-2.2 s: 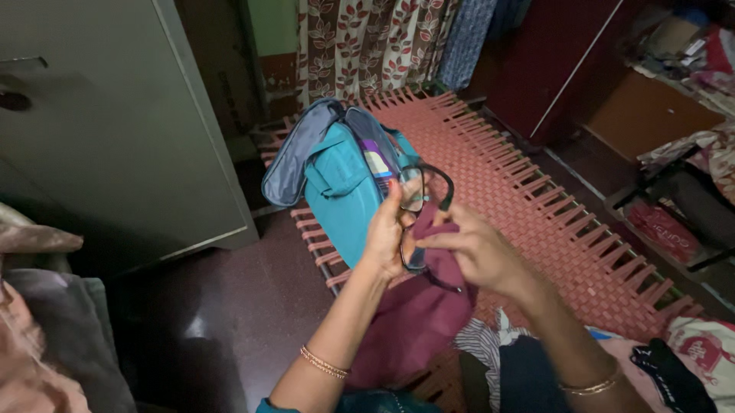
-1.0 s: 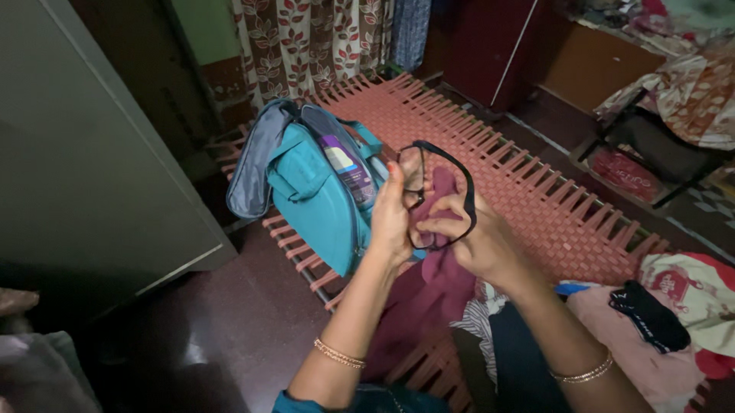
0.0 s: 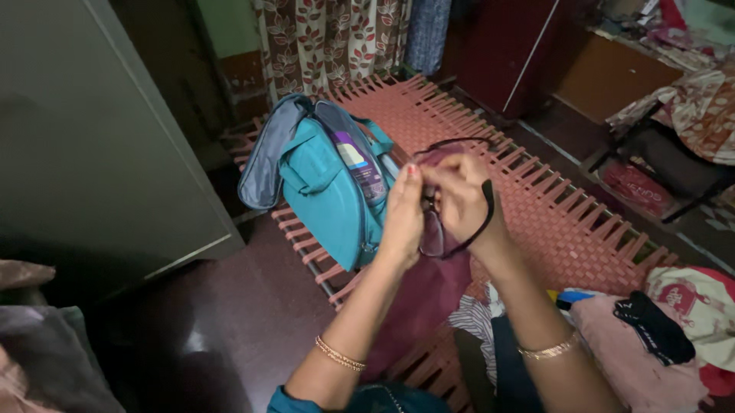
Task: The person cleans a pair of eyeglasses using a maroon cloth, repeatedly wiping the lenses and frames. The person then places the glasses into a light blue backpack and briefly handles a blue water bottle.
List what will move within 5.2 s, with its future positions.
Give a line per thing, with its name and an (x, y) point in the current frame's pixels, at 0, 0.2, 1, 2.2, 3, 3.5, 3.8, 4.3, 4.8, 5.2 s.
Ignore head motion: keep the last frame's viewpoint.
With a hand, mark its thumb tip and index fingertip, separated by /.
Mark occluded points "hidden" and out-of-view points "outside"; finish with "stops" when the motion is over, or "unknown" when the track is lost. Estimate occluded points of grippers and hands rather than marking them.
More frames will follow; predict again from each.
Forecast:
black-framed eyeglasses: (439, 203) (438, 210) (433, 218) (437, 189) (423, 194) (417, 191) (416, 191) (417, 166) (441, 181) (444, 188)
maroon cloth: (427, 293) (429, 285) (420, 298) (440, 285) (431, 280) (425, 279) (430, 284) (426, 273) (454, 273) (452, 275)
left hand: (413, 165)/(432, 171) (415, 172)/(437, 177) (427, 176)/(433, 166) (426, 163)/(448, 162) (381, 166)/(427, 173) (374, 169)/(418, 176) (383, 165)/(402, 173) (412, 175)/(435, 155) (443, 203)/(478, 198) (449, 205)/(462, 189)
right hand: (445, 189)/(426, 172) (453, 188)/(433, 174) (432, 205)/(418, 187) (447, 236)/(434, 228) (453, 223)/(432, 207) (438, 218)/(418, 208) (460, 228)/(446, 215) (442, 207)/(440, 184) (472, 186)/(466, 164) (468, 182)/(470, 158)

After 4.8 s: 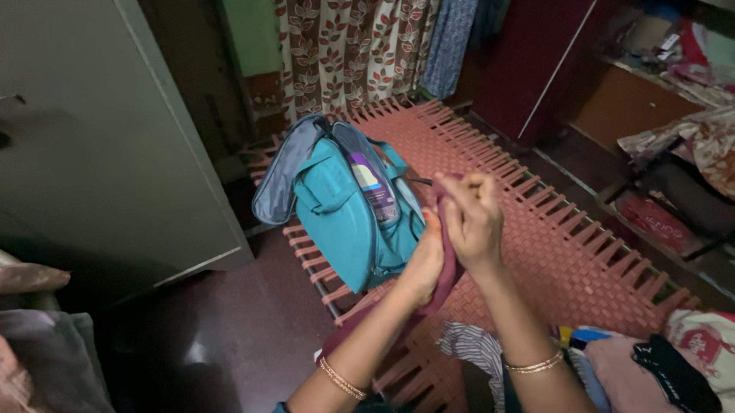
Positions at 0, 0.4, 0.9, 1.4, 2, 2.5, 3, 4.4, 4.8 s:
black-framed eyeglasses: (425, 190) (428, 198) (432, 205) (426, 207) (407, 224) (428, 217) (430, 217) (426, 199) (426, 200)
maroon cloth: (439, 281) (437, 284) (444, 291) (425, 313) (436, 300) (422, 291) (421, 290) (407, 307) (413, 305)
left hand: (427, 213)/(462, 207) (433, 214)/(446, 198) (424, 200)/(441, 197) (384, 194)/(353, 162) (396, 202)/(392, 177) (419, 210)/(401, 208) (424, 220)/(417, 208) (429, 232)/(422, 219) (430, 233)/(425, 215)
right hand: (455, 195)/(448, 174) (451, 192)/(452, 168) (511, 178)/(482, 182) (473, 207)/(467, 209) (533, 203)/(527, 191) (453, 205)/(453, 188) (455, 209)/(452, 207) (434, 216)/(433, 207) (443, 207)/(439, 199)

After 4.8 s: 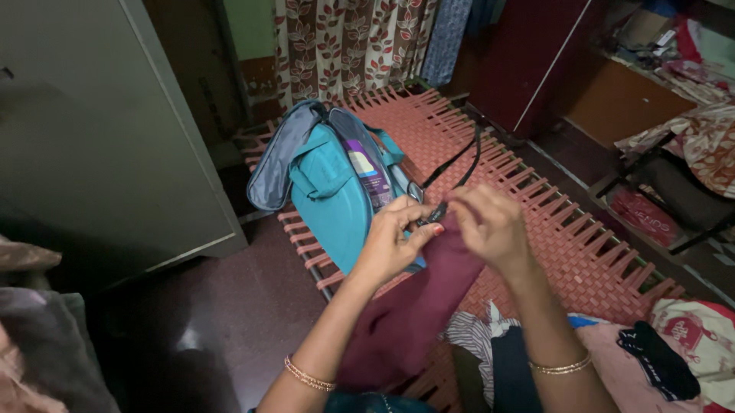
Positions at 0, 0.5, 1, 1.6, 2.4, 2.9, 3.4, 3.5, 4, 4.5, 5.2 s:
black-framed eyeglasses: (436, 197) (436, 194) (435, 198) (435, 196) (444, 204) (448, 182) (448, 206) (461, 214) (461, 214) (448, 211) (417, 276)
maroon cloth: (420, 304) (420, 312) (421, 306) (417, 306) (426, 290) (426, 290) (436, 294) (435, 293) (436, 293) (424, 289) (432, 306)
left hand: (439, 232)/(434, 213) (438, 232)/(431, 217) (437, 232)/(432, 215) (437, 234)/(431, 219) (437, 243)/(438, 228) (458, 211)/(451, 207) (460, 234)/(461, 217) (459, 232)/(451, 226) (460, 235)/(456, 223) (442, 219)/(452, 192) (400, 192)/(408, 178)
right hand: (454, 205)/(450, 197) (444, 219)/(443, 210) (451, 211)/(448, 198) (442, 223)/(443, 212) (492, 178)/(488, 167) (473, 200)/(471, 191) (488, 182)/(479, 177) (507, 179)/(499, 173) (495, 188)/(500, 164) (463, 193)/(468, 185) (521, 197)/(507, 181)

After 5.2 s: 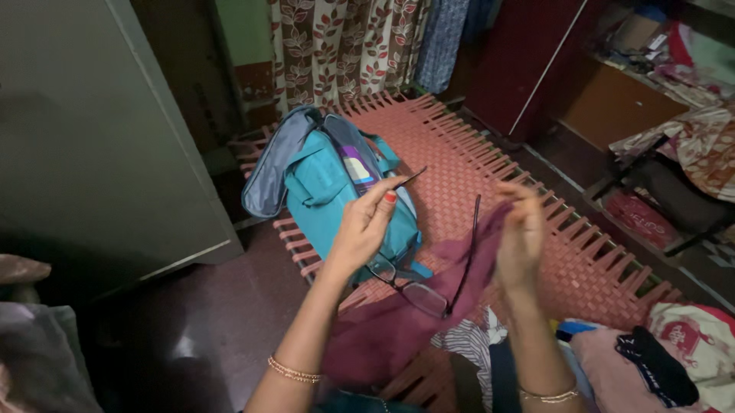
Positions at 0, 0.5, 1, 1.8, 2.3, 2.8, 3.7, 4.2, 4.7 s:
black-framed eyeglasses: (411, 278) (441, 223) (439, 208) (443, 218) (420, 203) (423, 193) (365, 193) (436, 215) (412, 194)
maroon cloth: (425, 307) (428, 306) (438, 297) (436, 287) (414, 271) (383, 261) (398, 273) (430, 250) (414, 269)
left hand: (395, 194)/(403, 181) (442, 242)/(436, 216) (434, 225)/(438, 212) (438, 229)/(438, 220) (389, 184)/(406, 176) (395, 186)/(408, 179) (375, 191)/(397, 190) (434, 251)/(428, 232) (380, 210)/(382, 194)
right hand: (513, 201)/(501, 185) (450, 221)/(452, 227) (493, 219)/(497, 212) (501, 196)/(476, 204) (497, 179)/(506, 183) (395, 245)/(393, 206) (436, 236)/(441, 207) (432, 217)/(431, 215) (443, 218)/(443, 210)

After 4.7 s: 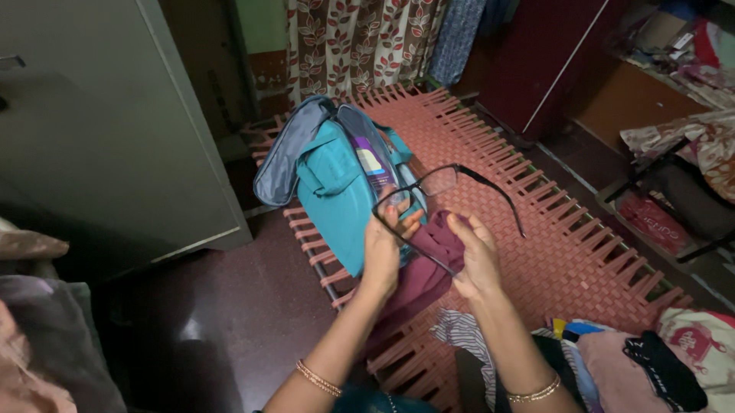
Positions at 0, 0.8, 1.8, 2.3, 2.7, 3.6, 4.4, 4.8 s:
black-framed eyeglasses: (423, 193) (451, 213) (422, 208) (419, 209) (410, 208) (409, 211) (410, 230) (403, 232)
maroon cloth: (423, 268) (398, 285) (411, 284) (415, 284) (412, 292) (435, 302) (422, 307) (419, 306)
left hand: (390, 209)/(392, 191) (415, 212)/(432, 196) (379, 207)/(412, 193) (379, 211)/(408, 199) (369, 204)/(399, 193) (394, 202)/(394, 195) (350, 199)/(371, 201) (380, 217)/(367, 204)
right hand: (454, 218)/(454, 209) (428, 217)/(431, 206) (433, 204)/(438, 196) (435, 203)/(440, 193) (432, 214)/(432, 204) (456, 234)/(455, 215) (455, 239)/(447, 228) (469, 231)/(447, 230)

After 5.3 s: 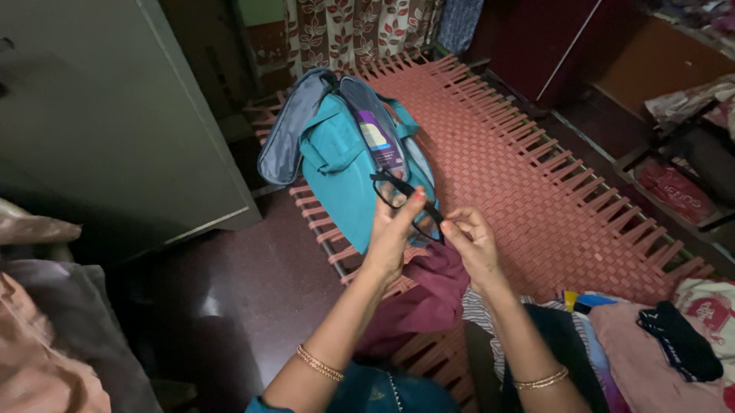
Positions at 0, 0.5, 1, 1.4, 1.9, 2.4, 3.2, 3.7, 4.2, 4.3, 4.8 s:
black-framed eyeglasses: (408, 204) (377, 200) (377, 219) (352, 235) (365, 265) (398, 302) (442, 347) hidden hidden hidden hidden
maroon cloth: (425, 294) (468, 306) (402, 356) (441, 350) (403, 343) stops
left hand: (418, 195)/(402, 175) (376, 184)/(366, 177) (378, 203)/(367, 196) (351, 218)/(345, 216) (375, 253)/(362, 257) (407, 299)/(397, 289) (381, 331)/(402, 315) (375, 339)/(398, 325) (381, 342)/(394, 326) (383, 338)/(392, 328) (402, 338)/(413, 325)
right hand: (444, 225)/(446, 219) (509, 257)/(514, 246) (421, 344)/(427, 345) (504, 322)/(507, 323) (431, 329)/(440, 327) (406, 308)/(405, 300) (428, 354)/(435, 346) (407, 370)/(410, 356) (407, 374)/(409, 372) (407, 372)/(407, 369) (440, 373)/(448, 358)

